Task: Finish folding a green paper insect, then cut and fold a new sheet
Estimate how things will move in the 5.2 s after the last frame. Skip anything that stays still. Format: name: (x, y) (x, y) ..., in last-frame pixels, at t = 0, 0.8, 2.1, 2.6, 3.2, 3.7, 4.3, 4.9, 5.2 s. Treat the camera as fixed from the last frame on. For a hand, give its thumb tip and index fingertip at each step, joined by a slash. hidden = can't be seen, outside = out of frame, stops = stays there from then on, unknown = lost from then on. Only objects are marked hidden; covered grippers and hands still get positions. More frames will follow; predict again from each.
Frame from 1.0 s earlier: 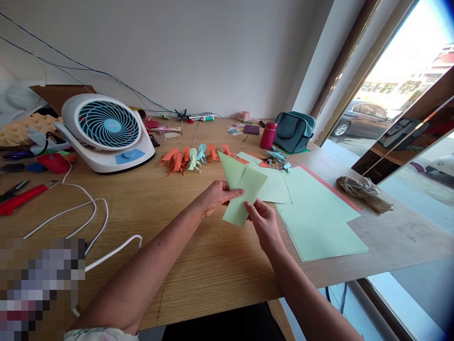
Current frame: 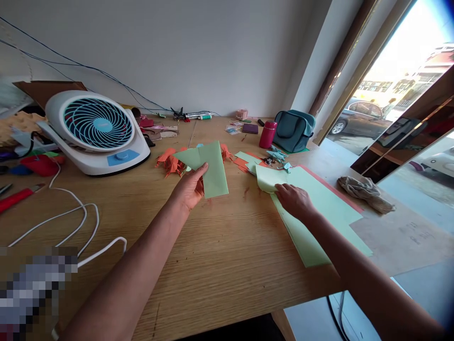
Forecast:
folded green paper sheet: (206, 162) (209, 164) (190, 155) (203, 162) (203, 162) (200, 160) (200, 160) (208, 163) (208, 164)
white-handled scissors: hidden (264, 184) (238, 212) (243, 207) stops
medium green paper piece: (273, 178) (288, 177) stops
left hand: (210, 164)/(206, 162) (219, 171)/(216, 165) (198, 160)/(196, 153) (210, 168)/(209, 163) (222, 174)/(219, 168) (218, 173)/(216, 164) (217, 173)/(215, 166) (224, 179)/(224, 175) (224, 179)/(224, 175)
right hand: (278, 192)/(276, 189) (266, 186)/(268, 186) (242, 217)/(229, 233) (248, 208)/(233, 225) (248, 207)/(233, 223) (246, 210)/(235, 226) (245, 210)/(240, 230) (245, 209)/(235, 226) (246, 209)/(239, 226)

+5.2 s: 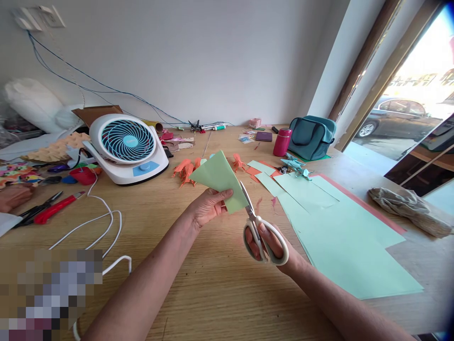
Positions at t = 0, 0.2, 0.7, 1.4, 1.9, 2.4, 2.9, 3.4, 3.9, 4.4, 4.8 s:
folded green paper sheet: (219, 176) (218, 176) (223, 177) (227, 179) (225, 178) (231, 183) (231, 183) (232, 183) (193, 163) (238, 212) (240, 203)
white-handled scissors: (255, 222) (255, 222) (256, 220) (257, 220) (256, 221) (258, 221) (260, 221) (260, 220) (252, 219) (275, 202) (281, 201)
left hand: (234, 192)/(235, 187) (234, 192)/(235, 187) (238, 195)/(240, 188) (232, 187)/(233, 182) (231, 187)/(231, 183) (237, 192)/(238, 186) (237, 192)/(238, 186) (238, 192)/(239, 186) (215, 172)/(209, 167) (240, 198)/(248, 192) (229, 180)/(236, 182)
right hand: (256, 225)/(249, 243) (255, 225)/(249, 244) (257, 223)/(248, 241) (258, 223)/(245, 241) (256, 224)/(251, 245) (260, 222)/(247, 240) (261, 221)/(252, 242) (261, 220)/(247, 238) (253, 220)/(243, 236) (258, 212)/(260, 209) (262, 209)/(267, 207)

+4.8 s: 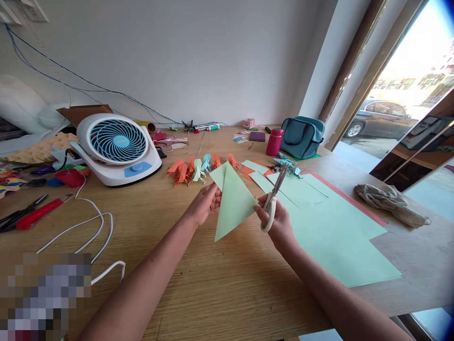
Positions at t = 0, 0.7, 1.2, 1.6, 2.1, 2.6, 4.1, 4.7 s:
folded green paper sheet: (233, 201) (236, 201) (215, 195) (212, 193) (217, 190) (217, 190) (213, 189) (218, 192)
white-handled scissors: (272, 198) (272, 201) (247, 218) (241, 228) (243, 220) stops
left hand: (222, 179)/(229, 181) (239, 194)/(236, 191) (210, 178)/(214, 177) (208, 177)/(212, 175) (218, 189)/(216, 168) (214, 183)/(216, 182) (216, 192)/(218, 182) (222, 198)/(225, 188)
right hand: (255, 206)/(259, 204) (255, 207)/(260, 204) (250, 222)/(236, 233) (242, 231)/(231, 249) (245, 224)/(232, 240) (246, 222)/(231, 239) (243, 225)/(242, 248) (243, 224)/(237, 244)

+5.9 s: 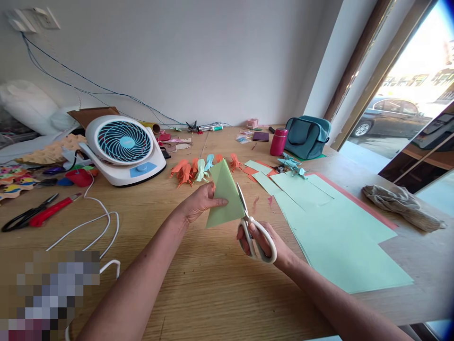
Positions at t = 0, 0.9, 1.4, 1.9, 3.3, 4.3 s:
folded green paper sheet: (225, 195) (226, 198) (228, 200) (229, 202) (225, 198) (233, 205)
white-handled scissors: (249, 221) (248, 220) (251, 219) (251, 219) (248, 219) (271, 198)
left hand: (230, 204)/(233, 189) (230, 204)/(232, 189) (234, 208)/(236, 192) (234, 211)/(237, 198) (231, 207)/(234, 194) (233, 207)/(231, 196)
right hand: (247, 223)/(240, 241) (246, 222)/(244, 243) (247, 219)/(244, 240) (247, 218)/(248, 240) (245, 220)/(243, 239) (257, 208)/(261, 203)

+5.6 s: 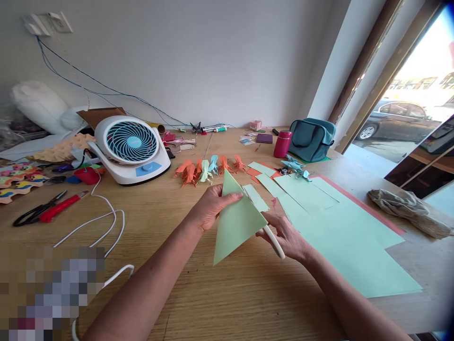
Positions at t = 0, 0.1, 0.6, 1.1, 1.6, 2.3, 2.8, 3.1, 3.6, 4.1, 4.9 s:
folded green paper sheet: (236, 220) (235, 220) (229, 223) (226, 222) (227, 221) (226, 222) (228, 224) (227, 224) (228, 227) (230, 228) (231, 231)
white-handled scissors: (268, 232) (269, 232) (263, 229) (260, 225) (259, 224) (258, 224) (260, 227) (260, 228) (260, 229) (263, 230) (264, 231)
left hand: (245, 195)/(241, 196) (245, 196)/(241, 197) (243, 195)/(238, 194) (241, 196)/(236, 195) (240, 197)/(236, 196) (241, 195)/(235, 196) (244, 198)/(237, 198) (243, 194)/(235, 199) (240, 195)/(234, 206) (242, 195)/(240, 207) (245, 197)/(240, 211)

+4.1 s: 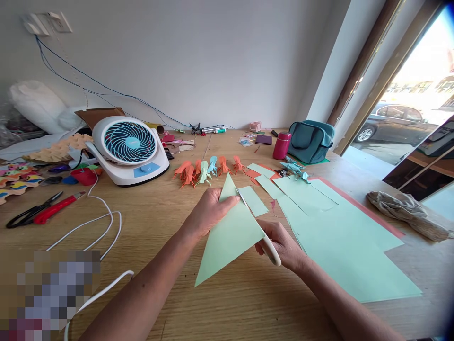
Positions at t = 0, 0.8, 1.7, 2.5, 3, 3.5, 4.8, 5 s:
folded green paper sheet: (229, 231) (230, 234) (234, 238) (239, 241) (237, 228) (221, 210) (211, 219) (211, 219)
white-handled scissors: (262, 233) (263, 233) (264, 238) (270, 246) (263, 207) (275, 200) (291, 206) (291, 206)
small green paper offcut strip: (254, 201) (254, 201) (254, 201) (254, 201) (254, 201) (254, 201) (243, 201) (242, 198)
left hand: (241, 198)/(239, 209) (244, 200)/(239, 213) (242, 193)/(231, 212) (247, 196)/(238, 215) (235, 186)/(224, 205) (215, 177)/(216, 184) (201, 192)/(205, 198) (201, 193)/(205, 200)
right hand: (254, 237)/(260, 248) (256, 238)/(260, 246) (253, 237)/(262, 244) (250, 235)/(264, 241) (257, 217)/(258, 230) (276, 208)/(279, 210) (252, 211)/(258, 205) (257, 206)/(258, 205)

